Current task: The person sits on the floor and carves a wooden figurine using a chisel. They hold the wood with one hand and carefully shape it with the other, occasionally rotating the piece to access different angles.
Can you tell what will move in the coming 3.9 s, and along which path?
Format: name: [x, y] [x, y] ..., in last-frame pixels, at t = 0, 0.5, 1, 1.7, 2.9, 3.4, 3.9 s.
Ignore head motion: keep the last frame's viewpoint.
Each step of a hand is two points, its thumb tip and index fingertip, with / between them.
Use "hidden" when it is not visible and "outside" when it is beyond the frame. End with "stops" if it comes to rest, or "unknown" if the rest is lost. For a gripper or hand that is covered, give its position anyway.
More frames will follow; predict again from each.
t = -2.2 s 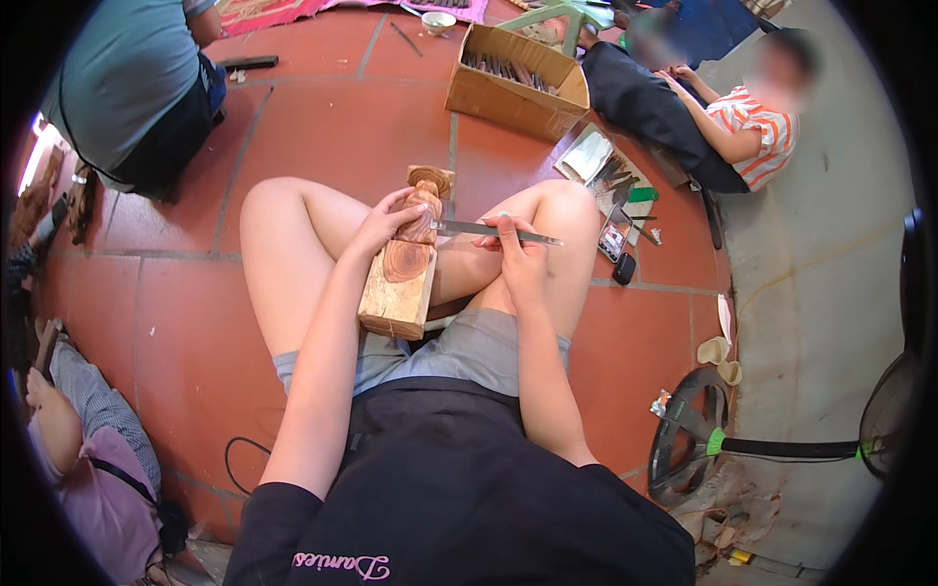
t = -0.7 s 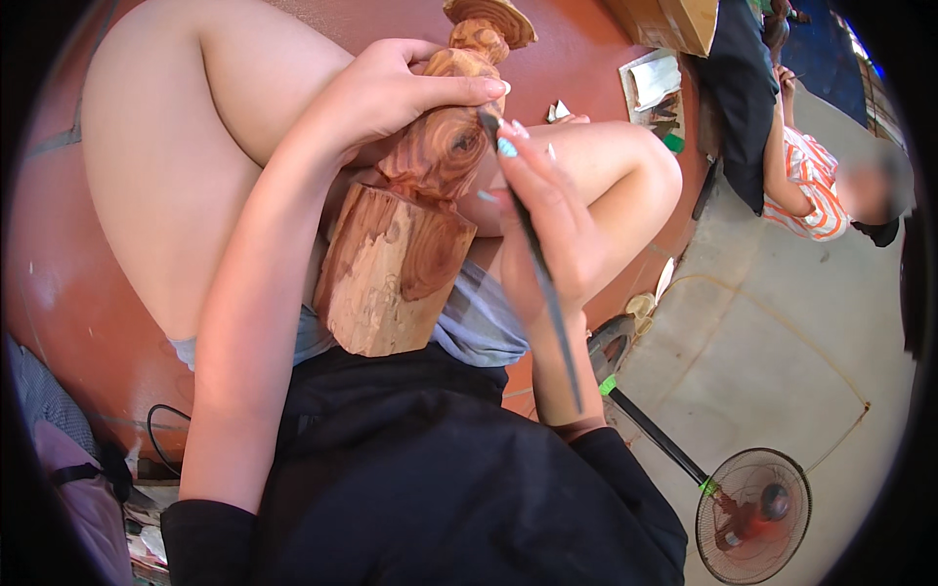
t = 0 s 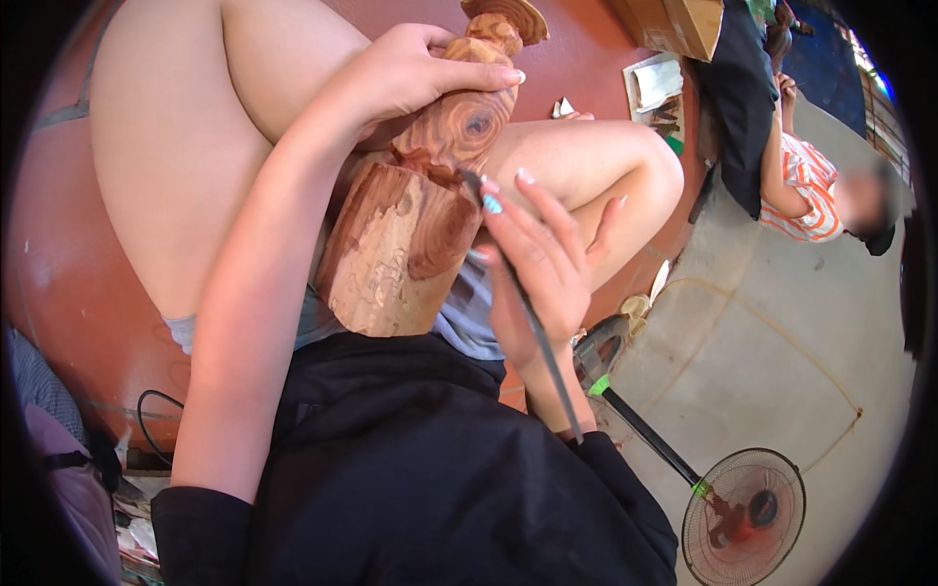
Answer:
flat metal chisel: [531, 308] [551, 290] [581, 224] [566, 249] [546, 273] [565, 263] [566, 274]
left hand: [520, 79]/[495, 75] [516, 79]/[486, 73] [509, 96]/[481, 73] [478, 144]/[488, 57] [498, 102]/[476, 61] [503, 108]/[462, 43] [512, 108]/[460, 50]
right hand: [493, 230]/[496, 200] [503, 221]/[507, 195] [542, 207]/[554, 179] [513, 197]/[521, 172] [489, 217]/[501, 189] [514, 200]/[515, 178] [509, 211]/[509, 192]

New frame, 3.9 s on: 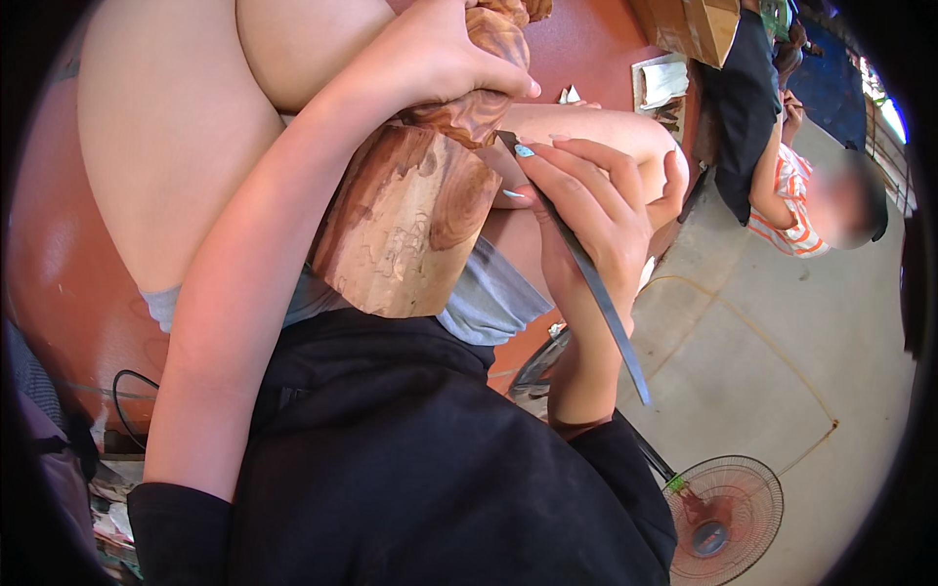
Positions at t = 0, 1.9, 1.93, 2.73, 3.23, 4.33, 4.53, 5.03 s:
carved wooden figurine: [435, 144] [437, 146] [439, 147] [453, 161] [451, 165] [471, 176] [483, 175] [480, 147]
flat metal chisel: [582, 261] [597, 265] [601, 271] [578, 260] [550, 292] [604, 219] [615, 218] [625, 281]
left hand: [536, 87]/[482, 23] [537, 80]/[475, 27] [539, 79]/[477, 28] [567, 43]/[522, 9] [582, 51]/[531, 1] [530, 135]/[535, 77] [530, 155]/[531, 77] [567, 103]/outside
right hand: [528, 191]/[530, 171] [530, 204]/[531, 180] [529, 209]/[530, 184] [545, 186]/[561, 149] [506, 223]/[529, 180] [640, 215]/[581, 198] [651, 222]/[593, 199] [586, 247]/[588, 190]

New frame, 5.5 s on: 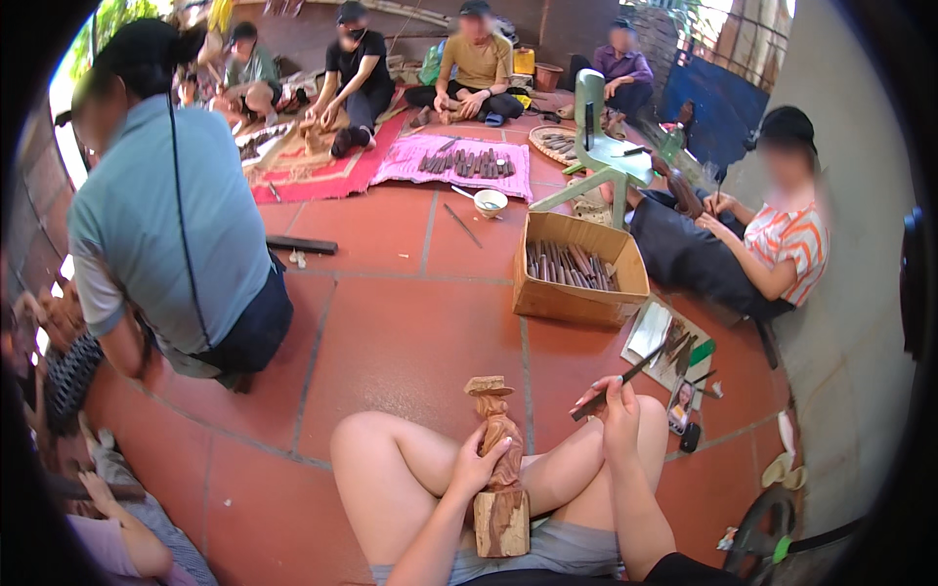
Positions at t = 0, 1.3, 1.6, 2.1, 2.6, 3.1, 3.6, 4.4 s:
flat metal chisel: [619, 382] [605, 394] [604, 393] [606, 394] [650, 405] [702, 416] [758, 426] [690, 413]
right hand: [620, 378]/[599, 389] [611, 398]/[588, 414] [611, 398]/[586, 415] [607, 399]/[588, 414] outside outside [768, 402]/[763, 359] [711, 408]/[703, 391]

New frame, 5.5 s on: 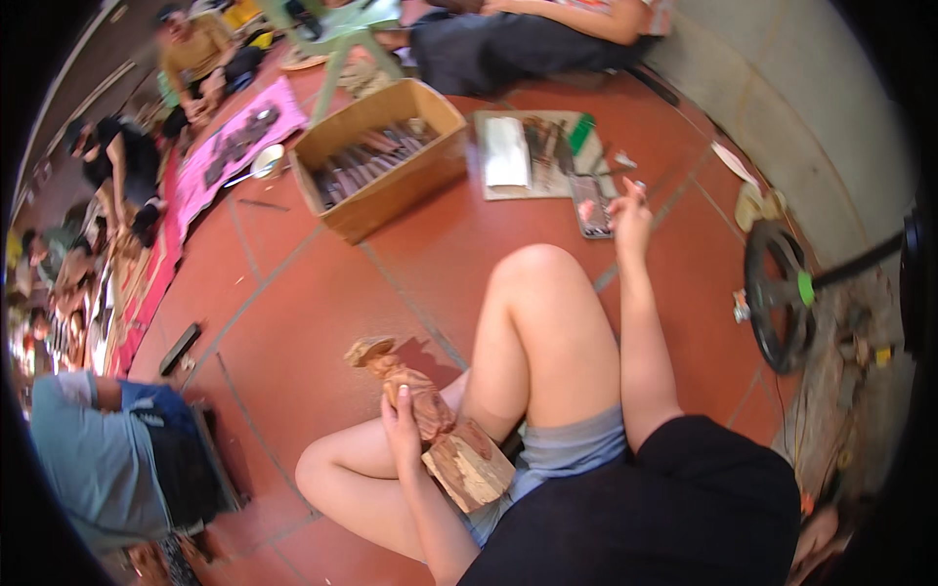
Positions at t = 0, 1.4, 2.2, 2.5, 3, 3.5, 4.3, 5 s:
flat metal chisel: [619, 201] [604, 214] [656, 189] [600, 208] [595, 211] [582, 209] [570, 199] [567, 211]
left hand: [402, 389]/[404, 381] [399, 388]/[400, 378] [418, 379]/[414, 371] [418, 379]/[414, 371] [419, 379]/[414, 371] [422, 379]/[413, 371] [441, 393]/[410, 371] [421, 426]/[406, 375]
right hand: [637, 186]/[622, 180] [613, 230]/[617, 207] [658, 164]/[624, 145] [601, 186]/[571, 177] [599, 185]/[576, 176] [597, 184]/[575, 176] [586, 181]/[558, 166] [553, 184]/[504, 202]

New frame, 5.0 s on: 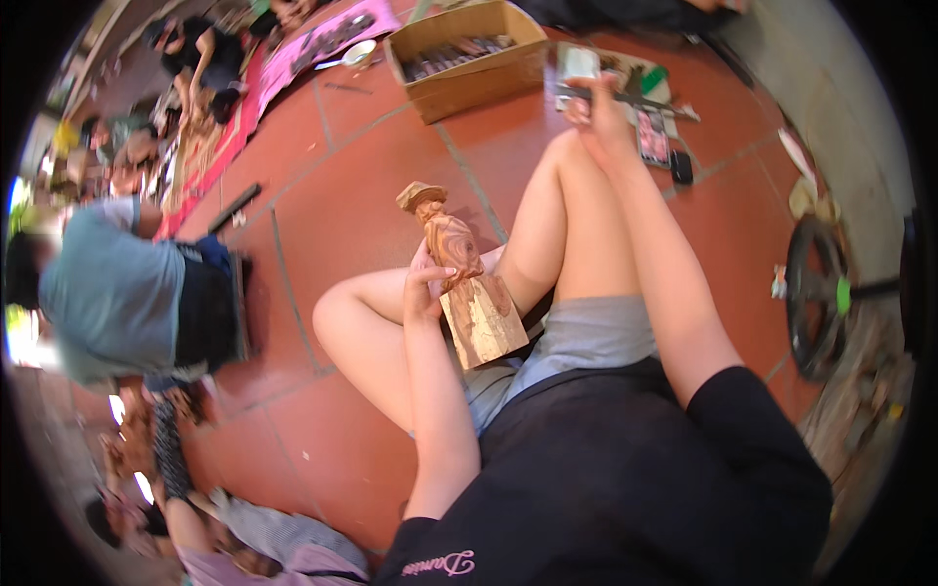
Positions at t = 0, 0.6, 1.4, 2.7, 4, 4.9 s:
flat metal chisel: [616, 98] [509, 231] [500, 306] hidden [618, 123] [524, 230]
left hand: [450, 272]/[449, 226] [451, 272]/[453, 226] [416, 231]/[450, 226] unknown
right hand: [605, 72]/[562, 82] [471, 226]/[470, 217] [476, 298]/[476, 287] [759, 92]/[743, 68] [630, 111]/[597, 85] [487, 225]/[480, 213]

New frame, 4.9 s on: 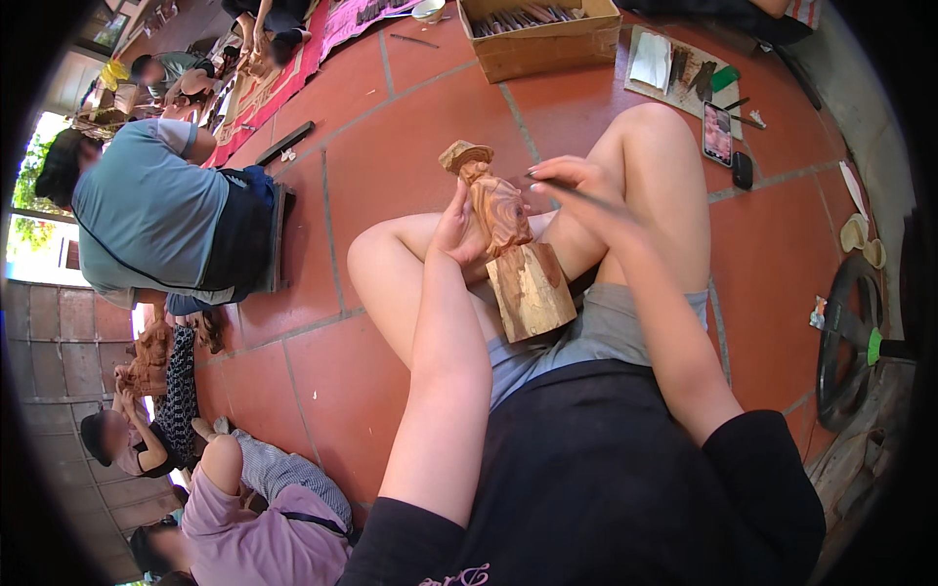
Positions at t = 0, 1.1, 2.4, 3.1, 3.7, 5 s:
carved wooden figurine: [507, 239] [504, 249] [505, 247] [492, 250] [495, 247] [499, 256]
flat metal chisel: [579, 195] [538, 255] [559, 281] [513, 264] [613, 161] hidden
left hand: [457, 181]/[506, 184] [459, 189]/[495, 190] [463, 188]/[500, 190] [450, 197]/[482, 197] [450, 196]/[489, 194] [462, 197]/[489, 202]
right hand: [542, 182]/[537, 170] [520, 241]/[511, 231] [530, 265]/[521, 260] [510, 249]/[503, 243] [562, 176]/[554, 182] [735, 136]/[735, 131]

